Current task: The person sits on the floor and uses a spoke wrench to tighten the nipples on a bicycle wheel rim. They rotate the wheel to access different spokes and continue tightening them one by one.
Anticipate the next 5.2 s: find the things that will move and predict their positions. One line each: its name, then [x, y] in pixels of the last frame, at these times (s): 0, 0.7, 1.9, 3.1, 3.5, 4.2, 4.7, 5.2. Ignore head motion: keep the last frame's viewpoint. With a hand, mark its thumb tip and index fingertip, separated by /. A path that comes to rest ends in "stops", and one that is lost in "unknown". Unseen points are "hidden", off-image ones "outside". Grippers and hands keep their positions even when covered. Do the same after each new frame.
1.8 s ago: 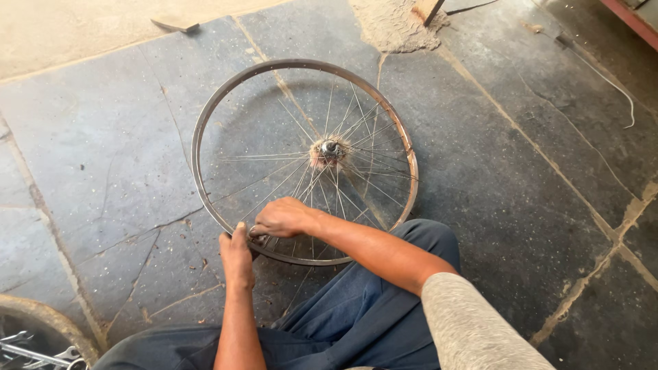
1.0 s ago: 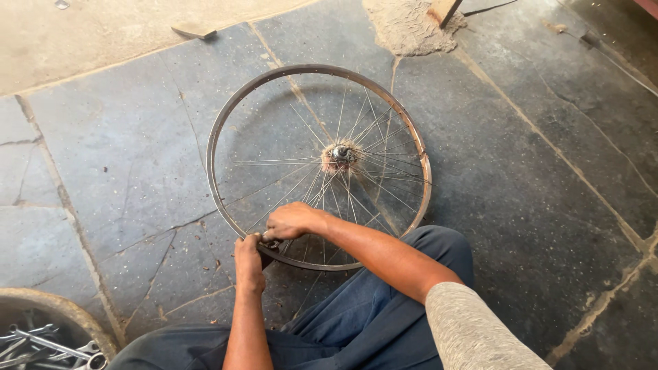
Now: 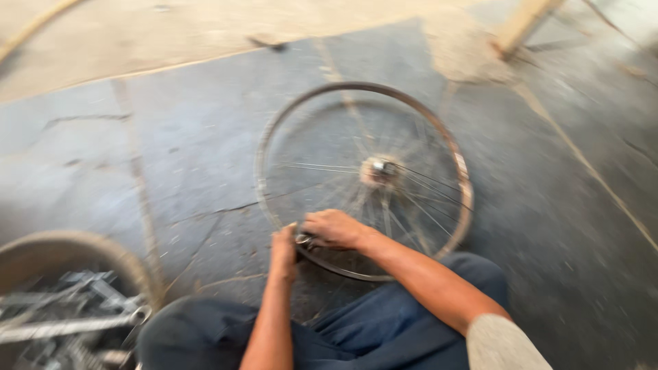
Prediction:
rusty spoked bicycle wheel: [368, 180] [425, 151] [480, 115] [510, 86] [524, 85] [521, 105] [530, 122] [527, 125]
small round metal spoke wrench: [304, 239] [358, 219] [423, 173] [455, 142] [455, 157] [467, 179] [472, 202] [471, 203]
left hand: [293, 224]/[303, 230] [345, 205]/[330, 213] [396, 171]/[386, 179] [421, 143]/[406, 151] [433, 147]/[426, 155] [431, 174]/[421, 180] [442, 191]/[431, 195] [434, 193]/[427, 199]
right hand: [308, 244]/[306, 231] [364, 232]/[354, 210] [427, 179]/[418, 166] [463, 154]/[448, 136] [453, 148]/[458, 148] [473, 189]/[456, 167] [476, 207]/[464, 193] [474, 213]/[465, 193]

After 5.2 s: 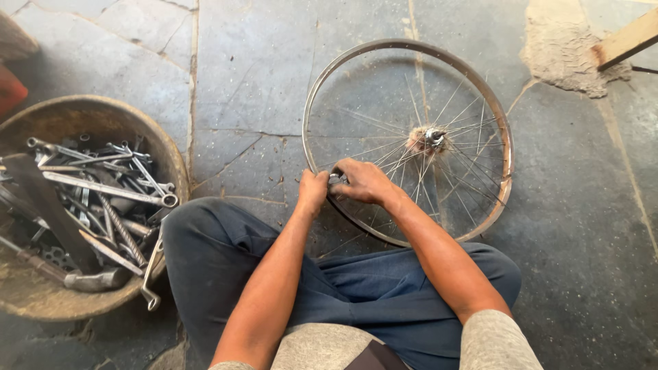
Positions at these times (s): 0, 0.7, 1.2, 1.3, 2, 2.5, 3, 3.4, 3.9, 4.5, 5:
rusty spoked bicycle wheel: [412, 142] [403, 129] [402, 125] [403, 125] [404, 127] [403, 138] [400, 149] [404, 151] [402, 152] [393, 141] [384, 131]
small round metal spoke wrench: [337, 182] [323, 173] [324, 169] [326, 163] [327, 172] [325, 177] [324, 191] [323, 193] [322, 193] [309, 176] [299, 168]
left hand: [326, 170]/[325, 174] [316, 154]/[317, 161] [315, 151]/[319, 159] [319, 156]/[321, 160] [319, 152]/[313, 160] [317, 166]/[311, 168] [315, 181]/[307, 180] [318, 180]/[321, 181] [317, 180]/[322, 185] [307, 169]/[309, 172] [292, 153]/[298, 160]
right hand: [334, 189]/[339, 175] [320, 167]/[331, 165] [319, 159]/[332, 161] [324, 167]/[329, 157] [327, 169]/[335, 165] [328, 191]/[325, 164] [322, 198]/[323, 184] [323, 192]/[327, 180] [321, 194]/[327, 185] [309, 178]/[314, 170] [296, 159]/[307, 160]

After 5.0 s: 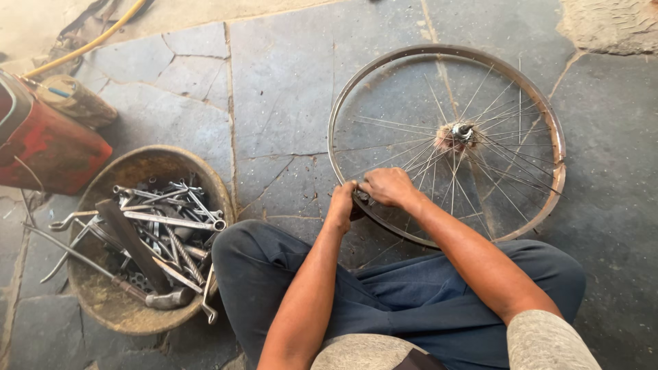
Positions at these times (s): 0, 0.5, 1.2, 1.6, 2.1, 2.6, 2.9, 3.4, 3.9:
rusty spoked bicycle wheel: [450, 144] [431, 138] [427, 128] [420, 127] [427, 128] [433, 130] [433, 133] [439, 132] [439, 135]
small round metal spoke wrench: [363, 195] [349, 185] [346, 179] [341, 177] [348, 182] [355, 184] [356, 192] [361, 190] [362, 189]
left hand: [354, 181]/[360, 187] [339, 175]/[345, 181] [336, 167]/[346, 173] [333, 169]/[336, 175] [342, 174]/[349, 178] [345, 176]/[344, 179] [342, 179]/[346, 182] [349, 179]/[353, 183] [354, 178]/[350, 178]
right hand: [359, 187]/[369, 185] [346, 182]/[359, 182] [342, 168]/[356, 170] [340, 182]/[341, 170] [349, 188]/[351, 175] [359, 195]/[355, 175] [353, 185]/[367, 186] [357, 180]/[372, 182] [365, 200]/[359, 180]

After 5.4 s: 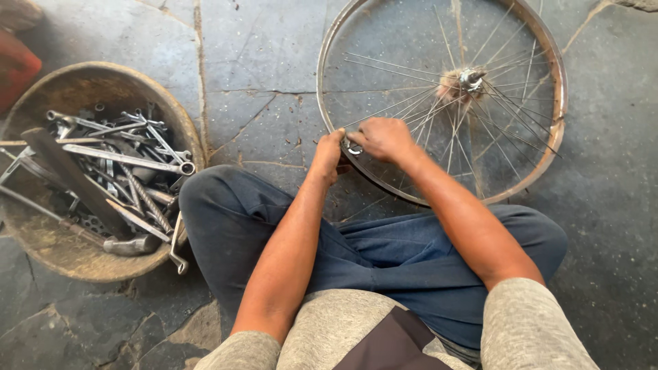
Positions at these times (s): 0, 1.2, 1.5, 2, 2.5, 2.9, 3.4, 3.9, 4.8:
rusty spoked bicycle wheel: [447, 86] [445, 86] [444, 88] [443, 90] [444, 86] [443, 81] [431, 71] [426, 66] [440, 62]
small round metal spoke wrench: [354, 147] [353, 146] [354, 148] [355, 145] [357, 141] [351, 140] [340, 131] [339, 124] [347, 124]
left hand: [341, 127]/[350, 137] [347, 132]/[346, 138] [343, 130]/[350, 139] [346, 130]/[346, 135] [349, 129]/[356, 137] [341, 123]/[351, 130] [333, 121]/[341, 127] [327, 118]/[333, 123] [334, 103]/[342, 110]
right hand: [351, 139]/[367, 138] [352, 142]/[361, 136] [351, 140]/[365, 140] [353, 150]/[355, 138] [356, 149]/[359, 136] [347, 126]/[366, 134] [339, 123]/[349, 118] [343, 133]/[343, 117] [344, 117]/[361, 121]

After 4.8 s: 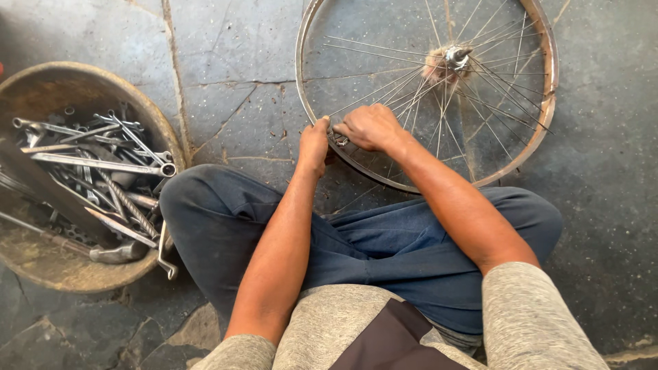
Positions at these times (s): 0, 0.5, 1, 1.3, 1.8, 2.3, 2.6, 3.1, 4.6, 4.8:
left hand: [324, 115]/[333, 122] [328, 117]/[333, 122] [340, 121]/[342, 126] [339, 123]/[343, 127] [334, 117]/[342, 125] [334, 118]/[340, 122] [333, 130]/[333, 129] [332, 127]/[341, 132] [334, 123]/[334, 127] [336, 128]/[335, 129]
right hand: [336, 131]/[354, 133] [349, 145]/[345, 124] [354, 147]/[352, 128] [353, 143]/[352, 128] [352, 145]/[352, 129] [340, 125]/[347, 121] [352, 147]/[347, 128] [339, 133]/[359, 138] [342, 129]/[360, 133] [348, 142]/[352, 131]

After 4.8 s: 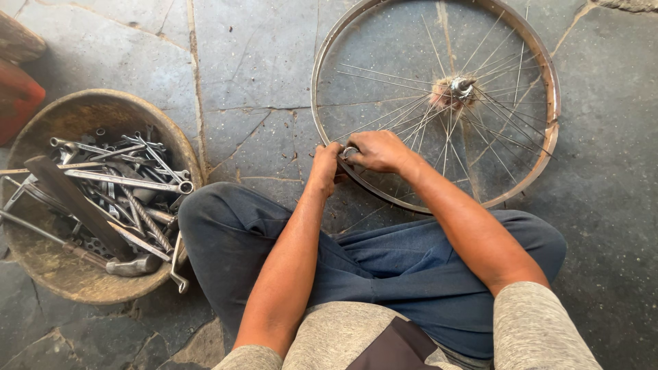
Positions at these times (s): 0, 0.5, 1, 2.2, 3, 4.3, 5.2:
rusty spoked bicycle wheel: [440, 98] [442, 104] [441, 107] [431, 89] [428, 86] [432, 88] [434, 83]
small round metal spoke wrench: [349, 153] [351, 157] [346, 157] [338, 140] [333, 137] [435, 120] [520, 98]
left hand: [338, 146]/[338, 147] [342, 146]/[346, 146] [331, 141]/[335, 143] [326, 130]/[327, 131] [316, 137]/[319, 132] [329, 153]/[326, 154] [341, 163]/[337, 155]
right hand: [350, 159]/[354, 149] [361, 162]/[352, 147] [354, 160]/[345, 147] [345, 150]/[338, 131] [333, 134]/[337, 132] [438, 109]/[440, 98] [530, 75]/[526, 83]

